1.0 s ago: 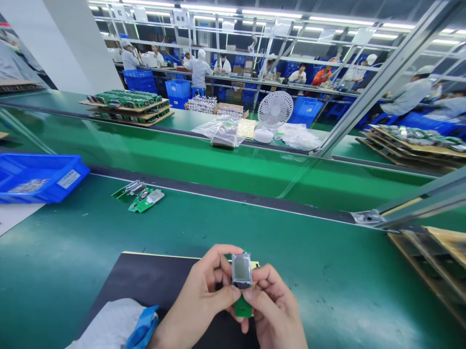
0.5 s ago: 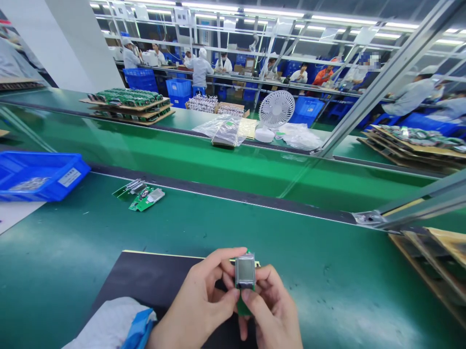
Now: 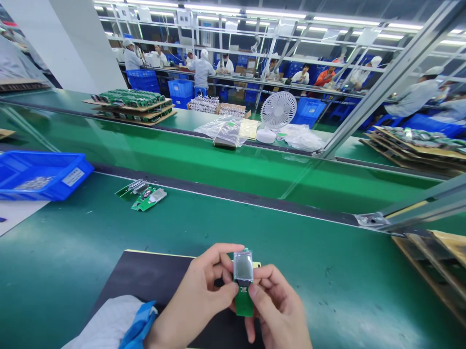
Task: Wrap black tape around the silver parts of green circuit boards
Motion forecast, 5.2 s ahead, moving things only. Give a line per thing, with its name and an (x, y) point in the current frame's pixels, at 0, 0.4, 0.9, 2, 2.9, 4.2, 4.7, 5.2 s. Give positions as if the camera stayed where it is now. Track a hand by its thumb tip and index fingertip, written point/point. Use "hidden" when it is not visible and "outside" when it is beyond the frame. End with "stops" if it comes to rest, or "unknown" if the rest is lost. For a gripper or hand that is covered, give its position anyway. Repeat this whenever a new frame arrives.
green circuit board with silver display: (244, 281) (245, 279) (251, 284) (308, 238) stops
black tape strip: hidden hidden hidden hidden hidden (246, 281) (254, 272) (261, 263)
left hand: (243, 284)/(245, 251) (248, 280)/(244, 253) (245, 281)/(244, 247) (226, 295)/(244, 275) (226, 294)/(244, 274) (244, 277)/(235, 266) (84, 191)/(85, 195) (166, 201)/(158, 198)
right hand: (250, 277)/(248, 281) (248, 278)/(247, 277) (254, 268)/(254, 271) (279, 335)/(261, 309) (276, 326)/(260, 298) unknown

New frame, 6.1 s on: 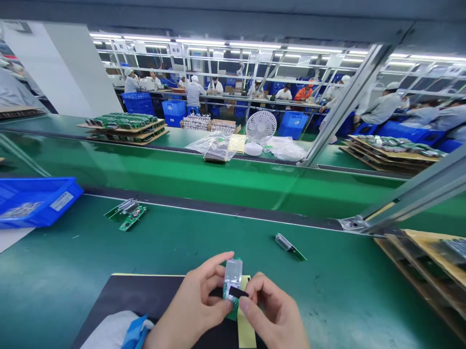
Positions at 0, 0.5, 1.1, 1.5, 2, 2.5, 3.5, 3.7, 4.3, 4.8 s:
green circuit board with silver display: (232, 287) (233, 287) (232, 285) (231, 286) (225, 277) (229, 282) (232, 290) stops
black tape strip: (238, 293) (233, 291) (232, 290) (231, 290) (228, 284) (230, 287) (232, 293) stops
left hand: (234, 305)/(237, 254) (229, 311)/(236, 255) (235, 295)/(236, 259) (234, 290)/(235, 260) (226, 276)/(224, 251) (230, 284)/(230, 259) (230, 290)/(234, 261) (224, 290)/(235, 265) (219, 298)/(234, 270) (227, 299)/(231, 264)
right hand: (243, 289)/(249, 303) (241, 293)/(242, 308) (241, 291)/(241, 308) (241, 289)/(242, 306) (238, 283)/(249, 278) (232, 281)/(237, 287) (235, 281)/(240, 290) (238, 280)/(240, 289) (233, 288)/(240, 291) (235, 289)/(239, 288)

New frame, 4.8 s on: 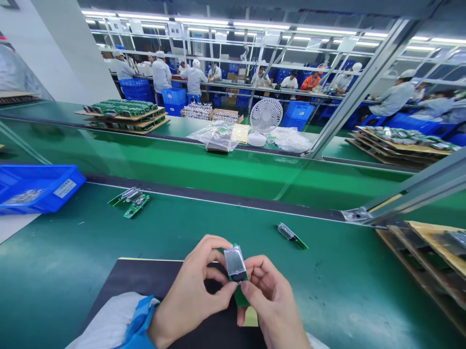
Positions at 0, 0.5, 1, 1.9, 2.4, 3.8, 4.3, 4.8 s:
green circuit board with silver display: (237, 273) (239, 271) (242, 269) (236, 277) (267, 246) (313, 248) stops
left hand: (231, 283)/(235, 250) (233, 273)/(236, 248) (237, 276)/(237, 246) (235, 278)/(233, 255) (230, 256)/(220, 229) (222, 290)/(230, 266) stops
right hand: (240, 273)/(243, 273) (243, 268)/(243, 271) (243, 267)/(243, 264) (235, 272)/(245, 279) (267, 250)/(272, 250) unknown

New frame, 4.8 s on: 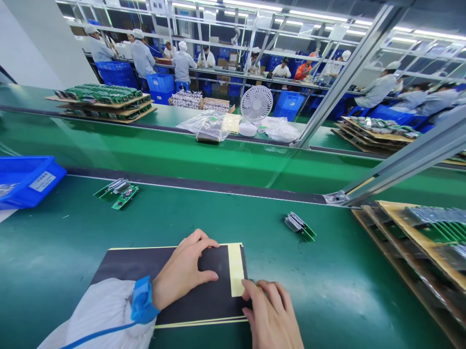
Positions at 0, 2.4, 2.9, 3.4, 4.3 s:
green circuit board with silver display: (126, 197) (199, 228) (223, 255) stops
left hand: (212, 273)/(220, 250) (209, 228)/(206, 215) (222, 281)/(234, 231) (223, 274)/(233, 236) (224, 261)/(231, 238)

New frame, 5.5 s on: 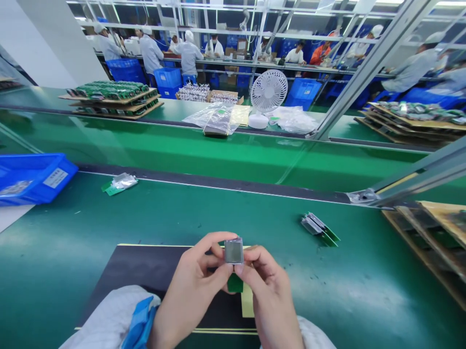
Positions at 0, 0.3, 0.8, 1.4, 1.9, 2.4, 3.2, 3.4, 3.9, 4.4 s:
right hand: (237, 258)/(240, 265) (239, 260)/(234, 254) (238, 263)/(236, 263) (245, 256)/(242, 259) (237, 260)/(239, 263) (240, 259)/(241, 260) (239, 261)/(241, 260) (242, 259)/(240, 258) (239, 257)/(240, 262) (242, 250)/(242, 259)

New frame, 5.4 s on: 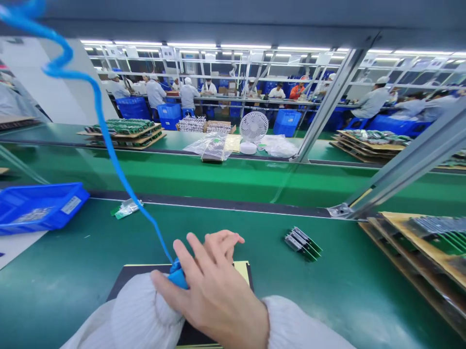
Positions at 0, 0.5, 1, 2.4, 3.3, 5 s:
black tape sheet with yellow backing: (181, 304) (181, 304) (188, 285) stops
right hand: (172, 290)/(151, 272) (147, 302)/(134, 285) (258, 283)/(250, 273) (269, 299)/(248, 281) (270, 298)/(249, 276) unknown

